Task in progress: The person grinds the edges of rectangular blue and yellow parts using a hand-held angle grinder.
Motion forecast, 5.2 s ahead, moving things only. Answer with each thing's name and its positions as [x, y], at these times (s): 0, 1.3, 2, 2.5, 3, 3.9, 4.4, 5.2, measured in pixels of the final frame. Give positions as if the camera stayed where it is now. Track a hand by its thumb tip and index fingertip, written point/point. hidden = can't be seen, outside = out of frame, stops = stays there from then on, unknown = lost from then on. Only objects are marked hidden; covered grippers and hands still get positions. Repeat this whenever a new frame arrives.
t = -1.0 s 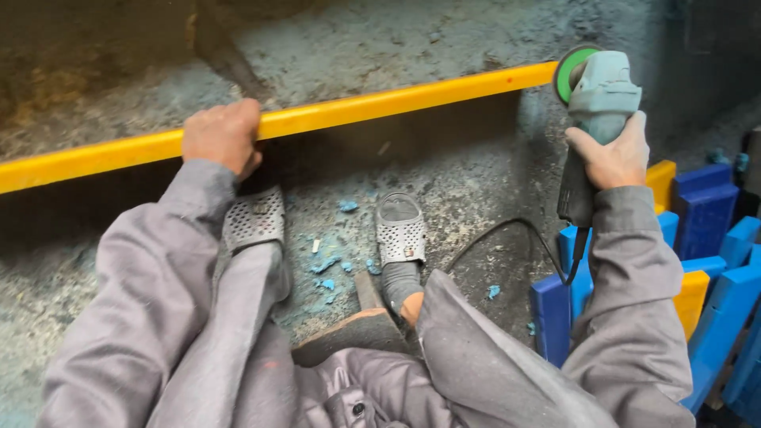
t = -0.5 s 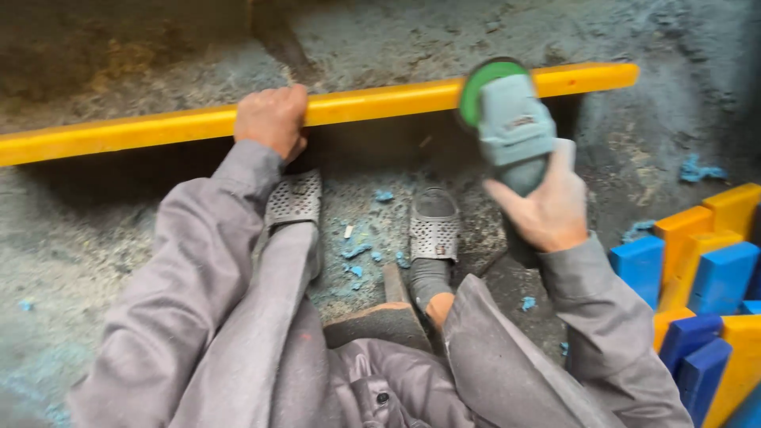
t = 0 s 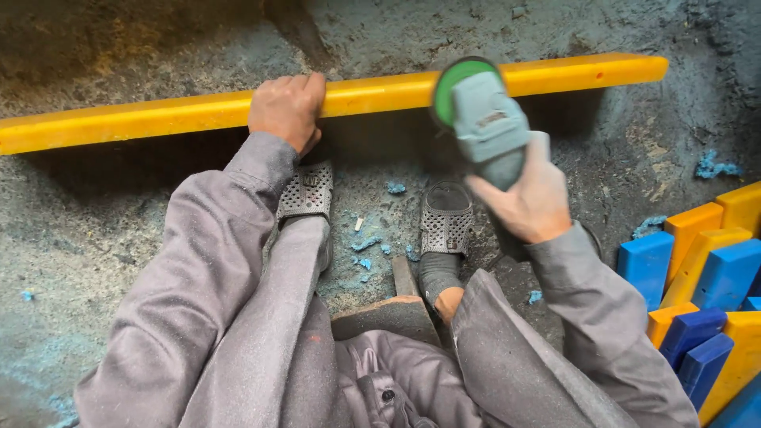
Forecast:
long yellow plastic board: [303, 102] [301, 106] [323, 105] [334, 103] [339, 103] [395, 116] [531, 110] [495, 87]
teal angle grinder with green disc: [496, 147] [546, 153] [642, 153] [694, 164] [696, 170] [573, 284] [692, 258] [549, 166]
left hand: [313, 129]/[313, 98] [315, 124]/[314, 96] [313, 128]/[309, 106] [310, 127]/[310, 104] [310, 128]/[308, 103] [387, 131]/[392, 108] [478, 113]/[495, 96] [256, 38]/[258, 28]
right hand: [467, 181]/[513, 148] [515, 182]/[566, 152] [610, 167]/[673, 153] [658, 171]/[719, 164] [664, 173]/[719, 168] [565, 285]/[575, 270] [669, 252]/[705, 251] [516, 183]/[573, 165]

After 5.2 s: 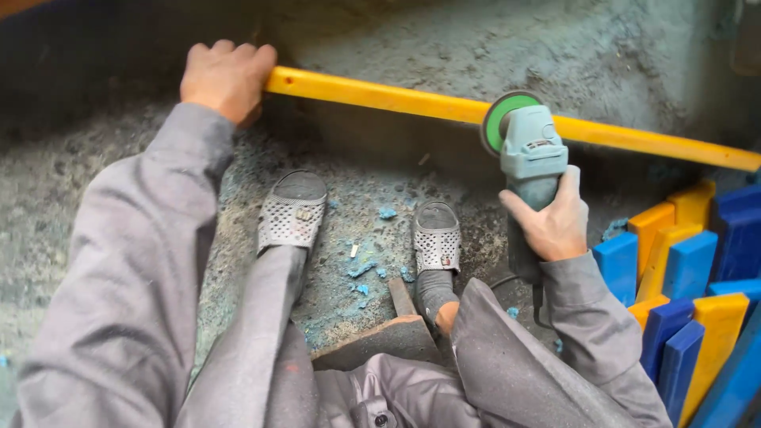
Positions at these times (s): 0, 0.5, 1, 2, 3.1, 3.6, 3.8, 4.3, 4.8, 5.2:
long yellow plastic board: [476, 113] [495, 109] [501, 116] [486, 114] [509, 95] [503, 88] [498, 91] [494, 109] [500, 124] [490, 116]
teal angle grinder with green disc: [531, 178] [383, 140] [470, 159] [520, 177] [284, 119] [409, 153] [407, 154] [354, 124] [570, 219] [579, 204]
left hand: [256, 81]/[259, 73] [266, 67]/[265, 62] [260, 72]/[263, 67] [250, 89]/[250, 70] [234, 88]/[244, 46] [229, 90]/[232, 49] [236, 89]/[236, 49] [239, 90]/[239, 55] [257, 95]/[244, 52] [466, 240]/[488, 184]
right hand: [505, 195]/[552, 176] [368, 171]/[405, 127] [448, 185]/[487, 149] [495, 193]/[537, 166] [282, 157]/[303, 103] [389, 178]/[414, 130] [387, 181]/[414, 129] [343, 163]/[373, 106] [551, 222]/[580, 203] [567, 212]/[583, 181]

